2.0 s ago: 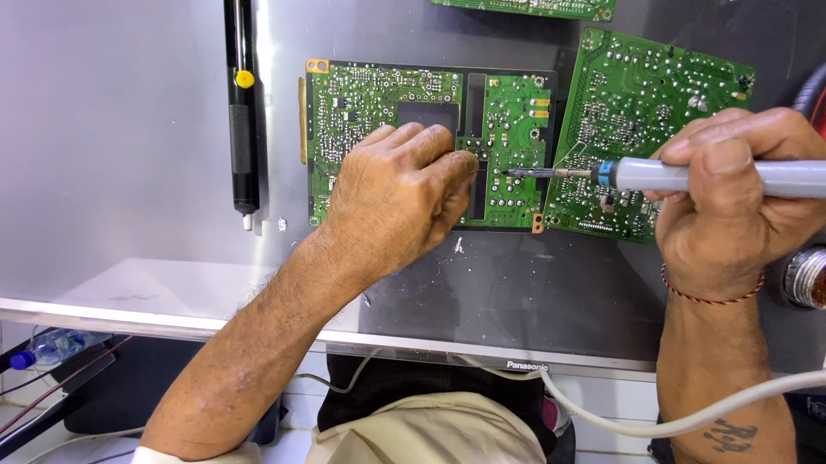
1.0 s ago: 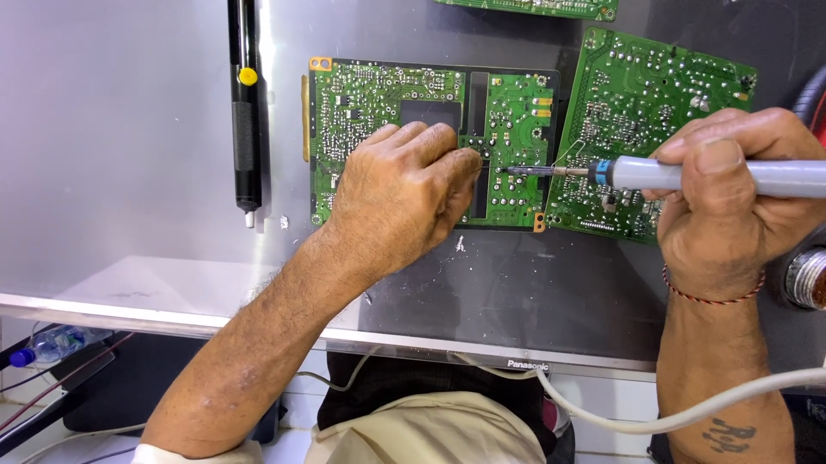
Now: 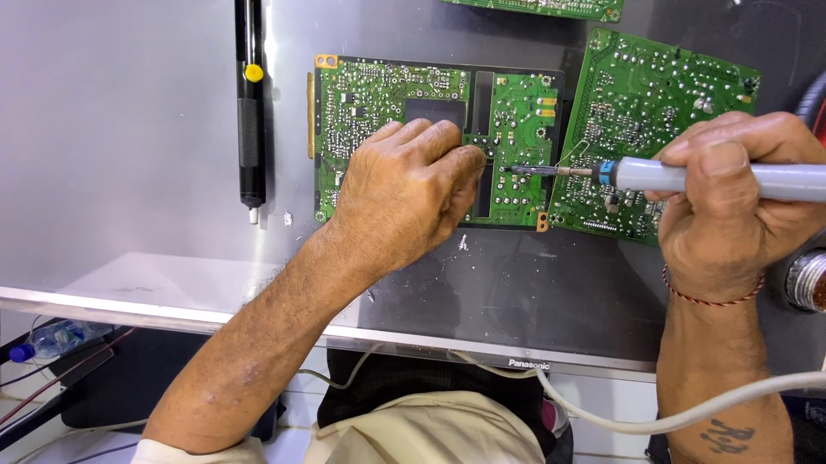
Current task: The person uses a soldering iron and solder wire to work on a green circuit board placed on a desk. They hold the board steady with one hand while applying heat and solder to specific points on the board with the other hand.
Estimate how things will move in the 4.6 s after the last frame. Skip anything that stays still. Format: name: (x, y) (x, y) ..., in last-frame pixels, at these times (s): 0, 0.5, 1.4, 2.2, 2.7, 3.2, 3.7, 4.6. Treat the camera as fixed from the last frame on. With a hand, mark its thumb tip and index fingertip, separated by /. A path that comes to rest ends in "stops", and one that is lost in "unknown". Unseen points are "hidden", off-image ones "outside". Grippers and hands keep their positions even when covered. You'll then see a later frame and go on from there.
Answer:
left hand: (471, 164)/(473, 162) (467, 163)/(471, 163) (463, 167)/(472, 164) (461, 167)/(468, 166) (470, 176)/(476, 180) stops
right hand: (714, 142)/(699, 160) (726, 145)/(702, 161) (723, 145)/(708, 162) (736, 148)/(711, 164) (711, 148)/(695, 164) stops

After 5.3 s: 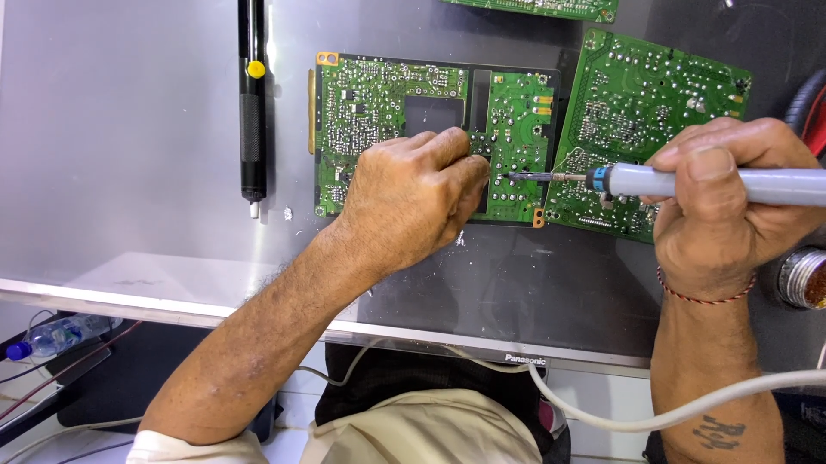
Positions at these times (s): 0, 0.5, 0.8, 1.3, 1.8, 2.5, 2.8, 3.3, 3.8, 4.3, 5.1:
grey soldering iron: (656, 182) (657, 181) (657, 182) (657, 182) (646, 198) (651, 195) (650, 196) (650, 195) (653, 201) (649, 201) (653, 195)
thin silver solder wire: (493, 175) (494, 175) (495, 175) (490, 166) (477, 182) (475, 176) (470, 177) (470, 175) (475, 177) stops
left hand: (465, 173)/(467, 187) (473, 171)/(473, 185) (476, 173)/(471, 186) (480, 165)/(473, 167) (462, 193)/(466, 196) (442, 186)/(448, 193) (443, 187)/(452, 190) (444, 187)/(458, 183) (442, 178)/(451, 183) (432, 178)/(442, 186) (436, 176)/(445, 180)
right hand: (700, 145)/(684, 164) (705, 145)/(690, 162) (705, 144)/(690, 161) (705, 145)/(687, 163) (680, 178)/(679, 180) (693, 169)/(683, 170) (690, 171)/(680, 173) (692, 174)/(682, 171) (701, 178)/(692, 178) (687, 177)/(680, 175) (689, 169)/(684, 168)

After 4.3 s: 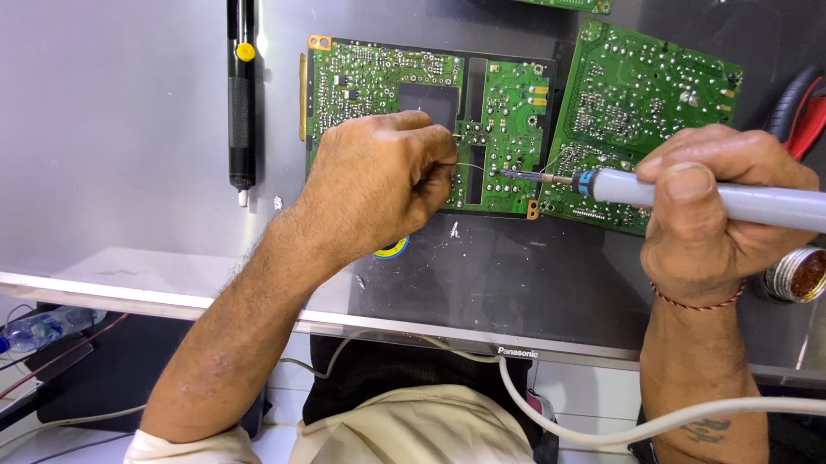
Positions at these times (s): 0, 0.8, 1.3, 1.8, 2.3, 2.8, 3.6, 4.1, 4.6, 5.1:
left hand: (428, 168)/(437, 176) (431, 166)/(440, 170) (432, 164)/(438, 173) (436, 169)/(443, 172) (440, 175)/(448, 174) (446, 170)/(450, 173) (450, 172)/(450, 172) (432, 169)/(439, 169) (432, 174)/(439, 174) (430, 178)/(440, 180)

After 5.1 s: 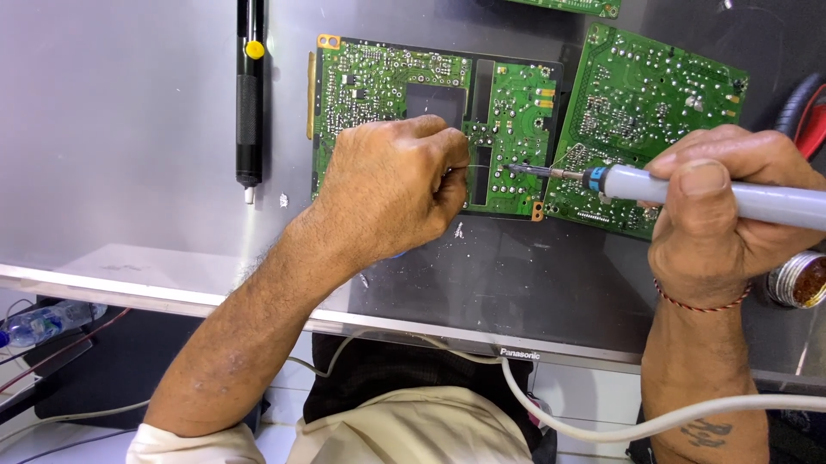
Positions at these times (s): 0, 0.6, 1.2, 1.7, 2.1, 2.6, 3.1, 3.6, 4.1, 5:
grey soldering iron: (654, 188) (731, 136) (704, 152) (683, 159) (685, 154) (684, 155) (683, 156) (686, 158) (680, 158) (678, 160)
thin silver solder wire: (479, 165) (479, 161) (482, 164) (495, 155) (495, 157) (498, 156) (498, 156) (500, 157) (495, 160) (493, 162)
left hand: (436, 178)/(446, 181) (442, 168)/(451, 173) (461, 167)/(468, 171) (477, 160)/(474, 159) (484, 164)/(480, 159) (487, 157)/(479, 151) (485, 158)/(475, 154) (489, 156)/(479, 156) (480, 167)/(474, 166) (474, 167)/(469, 168)
right hand: (699, 163)/(690, 166) outside/(762, 117) (768, 106)/(738, 140) (737, 115)/(714, 144) (732, 109)/(699, 135) (729, 110)/(700, 135) (730, 111)/(699, 139) (737, 112)/(705, 141) (731, 116)/(707, 141) (732, 121)/(718, 146)

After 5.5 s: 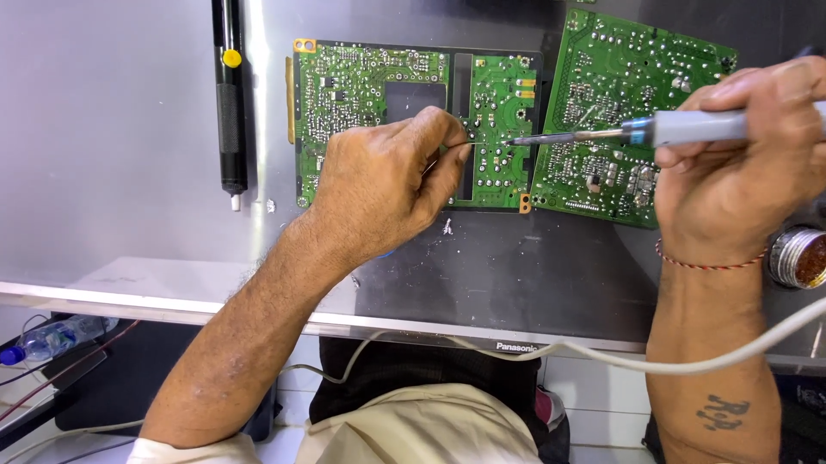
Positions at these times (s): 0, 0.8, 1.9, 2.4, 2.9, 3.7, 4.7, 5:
grey soldering iron: (687, 128) (685, 138) (754, 106) (751, 77) (701, 103) (694, 111) (690, 90) (690, 87)
blue and yellow solder spool: hidden (381, 242) (381, 242) (381, 242) (381, 242) (342, 271) (286, 240) (287, 241)
thin silver solder wire: (475, 143) (478, 154) (439, 182) (439, 182) (439, 182) (397, 243) (346, 203) (353, 199)
right hand: (778, 76)/(734, 107) (764, 77)/(742, 113) outside/(788, 89) outside/(787, 65) (781, 89)/(735, 88) (775, 78)/(734, 96) unknown

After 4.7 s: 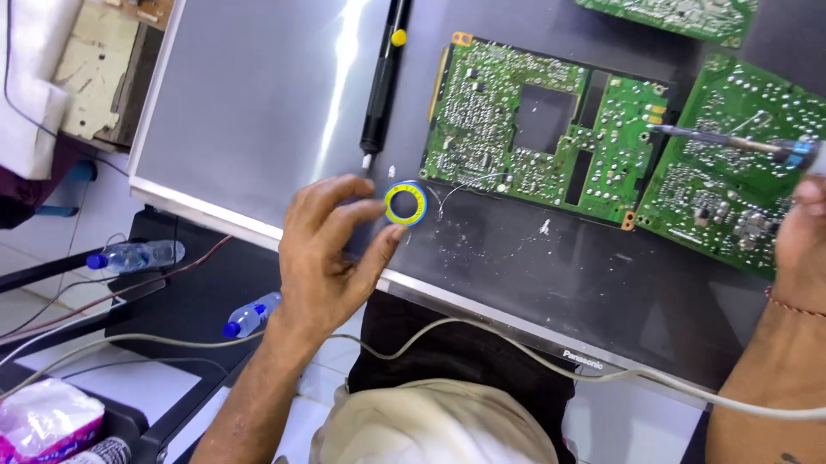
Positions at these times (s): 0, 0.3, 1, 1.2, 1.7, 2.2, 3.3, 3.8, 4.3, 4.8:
grey soldering iron: (803, 155) (799, 154) (816, 160) (816, 162) (809, 165) (789, 171) (701, 196) (687, 200) (676, 199) (676, 201)
thin silver solder wire: (467, 183) (467, 183) (467, 183) hidden hidden hidden (517, 149) stops
left hand: (402, 230)/(386, 215) (415, 249)/(398, 243) (515, 260)/(492, 257) (518, 229)/(487, 207) (507, 219)/(538, 132) (492, 171)/(478, 169) (494, 143)/(497, 145) (483, 146)/(487, 149) stops

